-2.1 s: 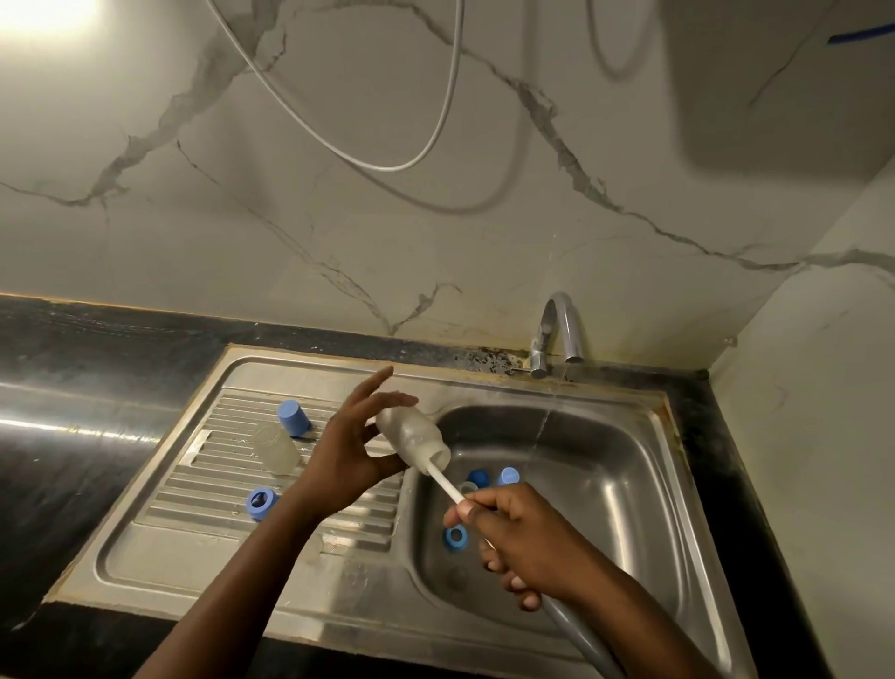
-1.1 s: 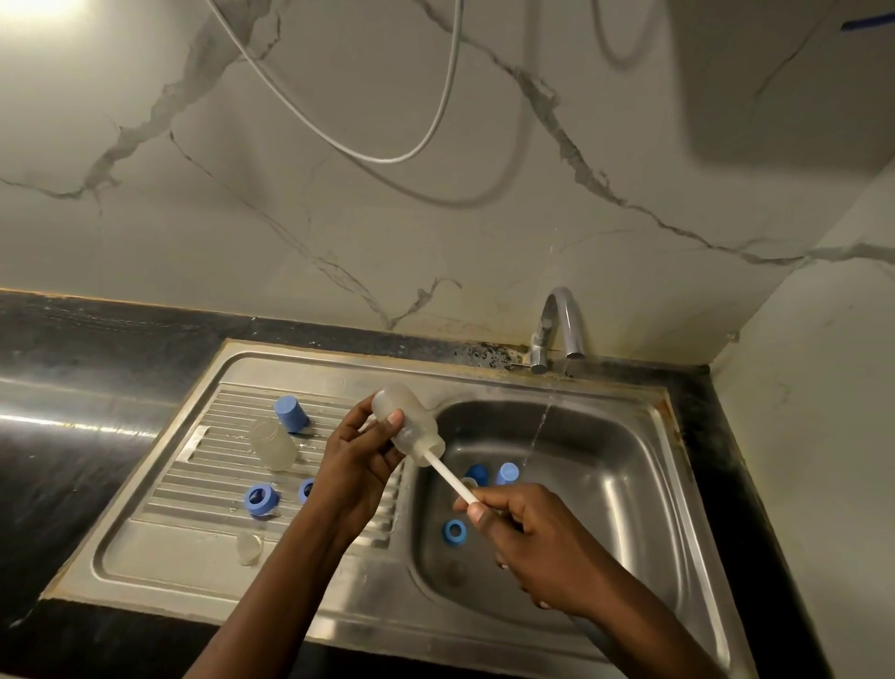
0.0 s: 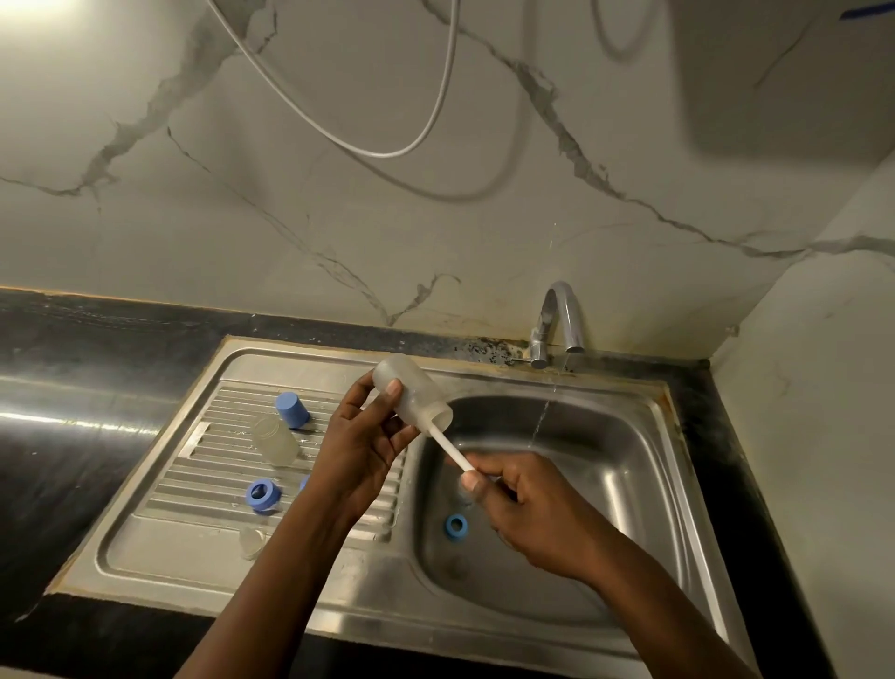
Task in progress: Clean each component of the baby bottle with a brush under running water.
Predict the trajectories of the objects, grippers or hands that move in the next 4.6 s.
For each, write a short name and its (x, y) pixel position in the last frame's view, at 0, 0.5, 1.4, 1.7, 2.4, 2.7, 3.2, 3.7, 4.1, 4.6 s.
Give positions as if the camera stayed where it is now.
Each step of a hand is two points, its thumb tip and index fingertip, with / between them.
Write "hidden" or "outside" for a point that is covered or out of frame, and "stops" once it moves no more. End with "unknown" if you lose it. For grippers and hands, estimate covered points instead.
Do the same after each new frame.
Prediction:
white and grey bottle brush: (466, 468) (476, 445) (493, 513) (460, 466) (482, 522) (459, 496) (445, 451) (470, 520) (484, 512) (456, 466)
clear baby bottle: (413, 395) (416, 409) (407, 409) (401, 410) (398, 406) (393, 413) (382, 403) (375, 397) (393, 399) (416, 415)
left hand: (395, 391)/(396, 371) (410, 393)/(391, 379) (401, 395)/(395, 378) (400, 393)/(385, 385) (402, 385)/(385, 373) (396, 389)/(374, 380) (382, 374)/(355, 376) (356, 375)/(361, 364) (373, 383)/(382, 378) (416, 403)/(401, 382)
right hand: (465, 470)/(452, 487) (492, 460)/(473, 417) (472, 476)/(438, 487) (463, 467)/(445, 441) (457, 487)/(435, 456) (460, 494)/(438, 464) (493, 487)/(450, 424) (456, 494)/(428, 476) (460, 480)/(440, 451) (472, 487)/(452, 454)

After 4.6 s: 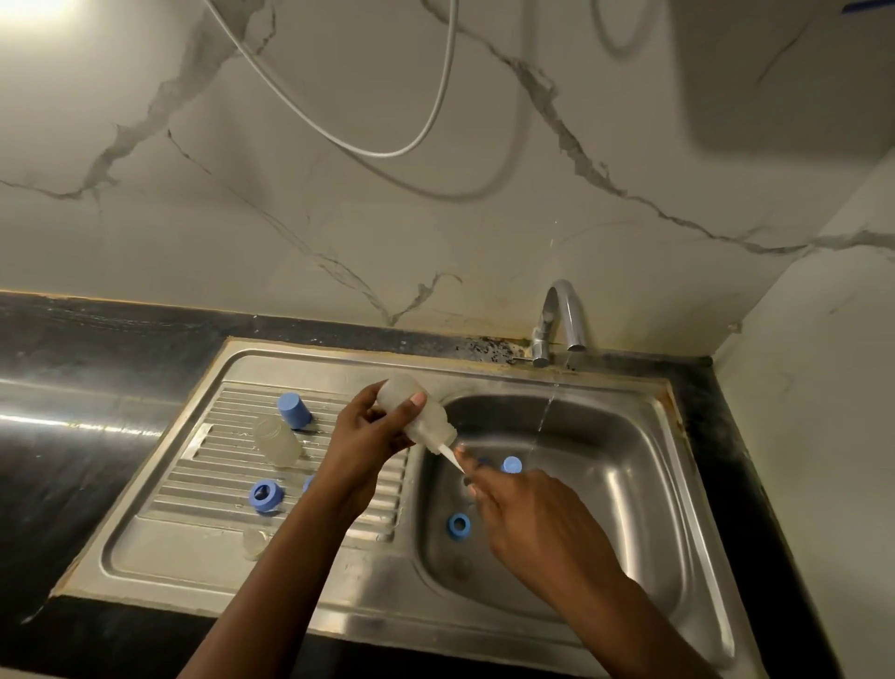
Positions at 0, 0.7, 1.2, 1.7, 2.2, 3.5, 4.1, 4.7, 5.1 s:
white and grey bottle brush: (459, 465) (484, 493) (469, 472) (505, 498) (539, 509) (622, 539) (617, 534) (611, 559) (546, 544)
clear baby bottle: (418, 414) (419, 401) (421, 406) (425, 393) (448, 415) (510, 497) (503, 498) (500, 487) (500, 487)
left hand: (418, 402)/(403, 382) (406, 396)/(402, 382) (414, 402)/(404, 382) (412, 387)/(407, 365) (443, 408)/(428, 384) (497, 479)/(516, 492) (490, 486)/(508, 489) (494, 504)/(506, 511) (425, 494)/(436, 498)
right hand: (475, 486)/(455, 453) (470, 462)/(449, 434) (469, 470)/(454, 435) (488, 469)/(463, 439) (543, 502)/(526, 470) (619, 533)/(602, 502) (616, 531)/(599, 501) (585, 526)/(567, 493) (524, 511)/(506, 481)

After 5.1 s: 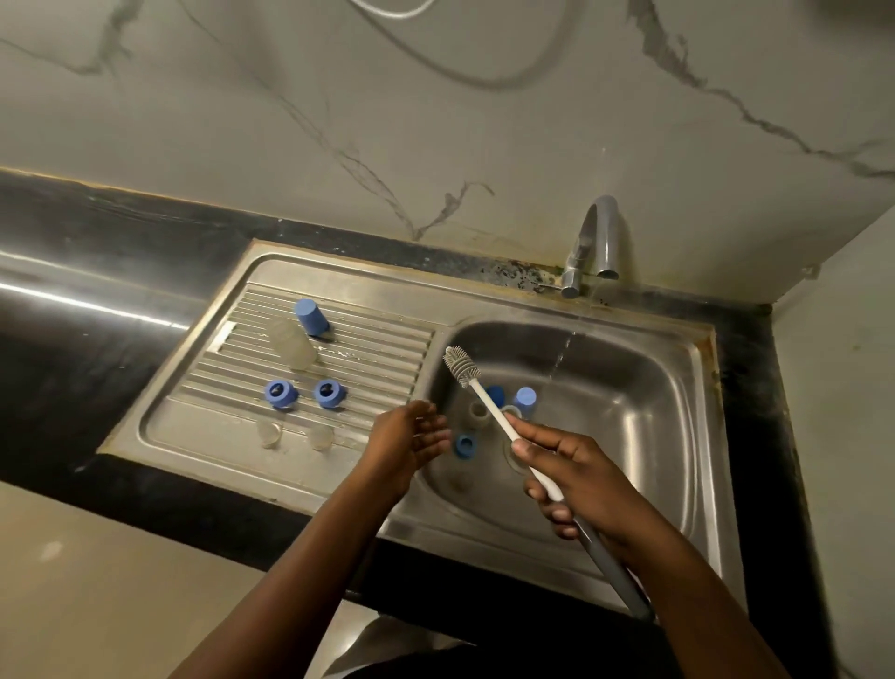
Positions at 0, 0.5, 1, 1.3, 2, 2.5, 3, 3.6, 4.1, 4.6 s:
white and grey bottle brush: (534, 470) (477, 454) (468, 455) (433, 430) (452, 439) (418, 393) (439, 424) (435, 427) (433, 381) (444, 454)
blue bottle collar ring: (330, 393) (329, 389) (349, 369) (373, 355) (382, 335) (371, 352) (374, 349) (366, 354) (365, 349) (370, 343)
left hand: (427, 410)/(437, 414) (337, 389)/(330, 363) (358, 367)/(351, 364) (353, 334)/(376, 352) (359, 315)/(385, 327) (366, 314)/(368, 356) (367, 316)/(376, 348) (357, 320)/(367, 360) (358, 315)/(361, 349) (356, 314)/(376, 341)
right hand: (517, 437)/(503, 405) (459, 419)/(444, 389) (447, 419)/(435, 388) (437, 430)/(420, 396) (431, 410)/(410, 383) (442, 411)/(410, 370) (433, 421)/(413, 387) (434, 429)/(413, 407) (469, 437)/(436, 384) (420, 426)/(391, 418)

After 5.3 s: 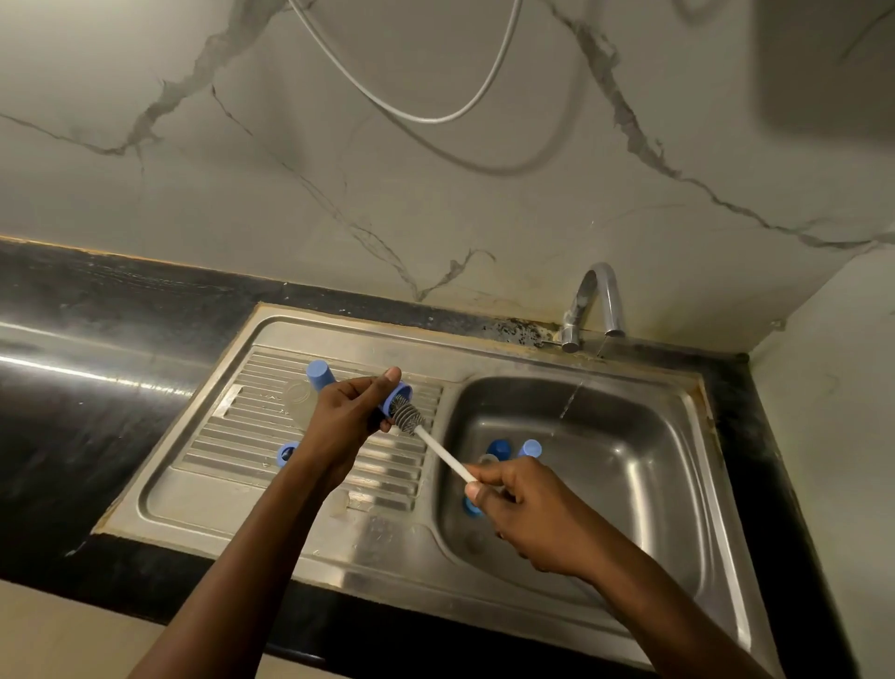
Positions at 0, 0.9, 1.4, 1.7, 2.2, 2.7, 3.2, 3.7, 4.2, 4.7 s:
white and grey bottle brush: (470, 479) (462, 486) (499, 468) (491, 459) (501, 464) (500, 464) (496, 469) (495, 463) (495, 468) (497, 459)
blue bottle collar ring: (396, 400) (395, 406) (406, 398) (412, 408) (417, 396) (425, 407) (411, 396) (418, 402) (407, 386) (431, 391)
left hand: (388, 373)/(404, 398) (388, 384)/(405, 399) (403, 402)/(401, 383) (416, 419)/(410, 392) (414, 403)/(390, 369) (419, 414)/(398, 390) (402, 401)/(381, 379) (406, 407)/(388, 386) (390, 381)/(391, 380) (420, 388)/(435, 383)
right hand: (474, 478)/(449, 476) (469, 487)/(445, 459) (497, 464)/(477, 436) (487, 459)/(468, 432) (496, 460)/(481, 428) (491, 457)/(477, 424) (492, 466)/(476, 434) (484, 456)/(473, 424) (483, 458)/(476, 423) (485, 447)/(479, 413)

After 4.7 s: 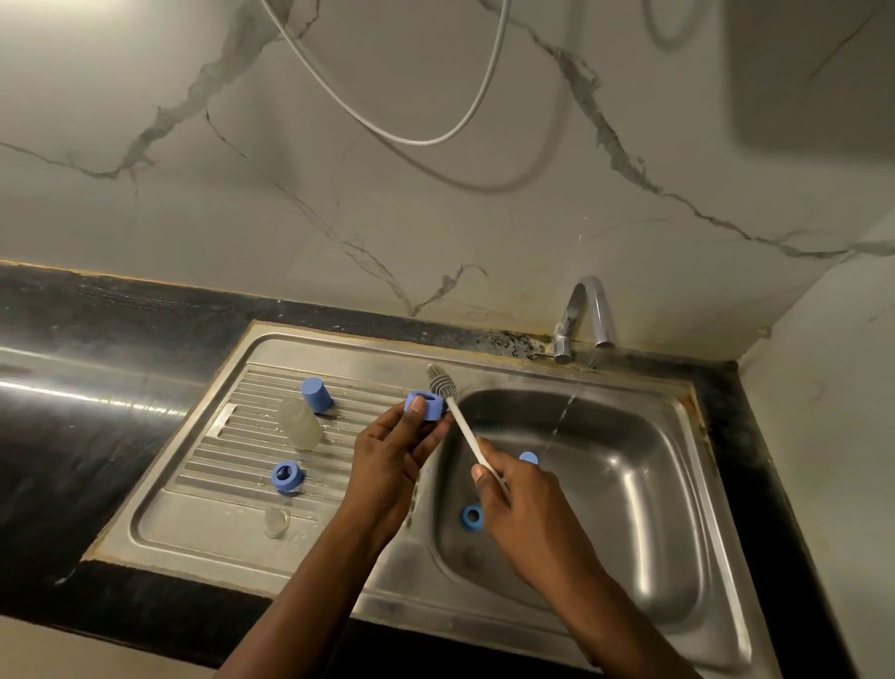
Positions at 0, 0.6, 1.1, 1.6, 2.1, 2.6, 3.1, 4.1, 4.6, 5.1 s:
white and grey bottle brush: (492, 473) (479, 490) (490, 473) (478, 485) (481, 468) (470, 483) (454, 460) (492, 461) (555, 485) (630, 533)
blue bottle collar ring: (425, 406) (405, 396) (404, 399) (400, 398) (425, 416) (396, 405) (406, 419) (426, 412) (463, 448) (515, 504)
left hand: (414, 404)/(429, 399) (385, 394)/(418, 392) (387, 399)/(408, 396) (386, 391)/(407, 388) (409, 405)/(430, 403) (380, 388)/(401, 389) (391, 402)/(416, 403) (404, 403)/(434, 408) (453, 434)/(470, 432) (524, 510)/(526, 510)
right hand: (480, 462)/(473, 428) (469, 482)/(463, 446) (477, 465)/(469, 430) (472, 474)/(463, 432) (468, 456)/(464, 418) (464, 475)/(453, 432) (456, 459)/(444, 419) (479, 454)/(474, 420) (542, 482)/(529, 444) (620, 532)/(603, 491)

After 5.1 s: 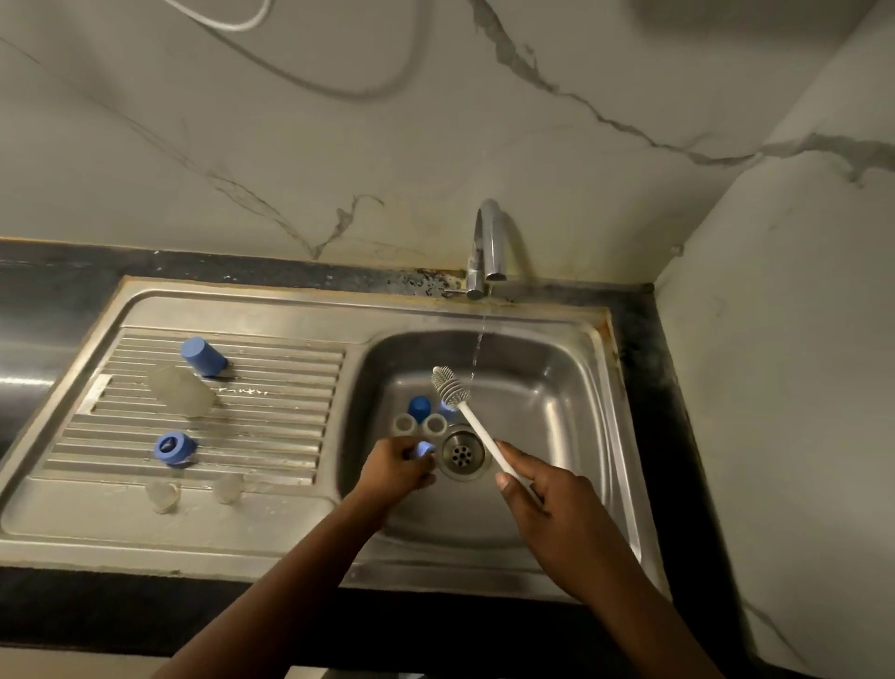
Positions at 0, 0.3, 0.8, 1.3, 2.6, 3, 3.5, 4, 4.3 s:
white and grey bottle brush: (512, 473) (526, 488) (535, 487) (512, 470) (342, 480) (352, 470) (343, 497) (336, 435) (352, 456)
blue bottle collar ring: (422, 449) (430, 453) (439, 467) (439, 466) hidden hidden hidden hidden hidden
clear silicone bottle nipple: (228, 487) (228, 487) (228, 487) (228, 487) (224, 425) (255, 404) (249, 382) (266, 384) (262, 378)
left hand: (434, 453)/(434, 454) (439, 455)/(429, 455) (441, 463)/(432, 463) (418, 462)/(416, 469) (209, 420)/(224, 430) (234, 381)/(260, 388) (235, 362)/(254, 359) (246, 371)/(267, 375) (237, 365)/(255, 363)
right hand: (502, 474)/(487, 434) (512, 486)/(496, 448) (519, 482)/(504, 452) (499, 468)/(484, 439) (328, 479)/(303, 452) (344, 463)/(321, 423) (324, 472)/(293, 470) (351, 459)/(330, 411) (336, 448)/(320, 417)

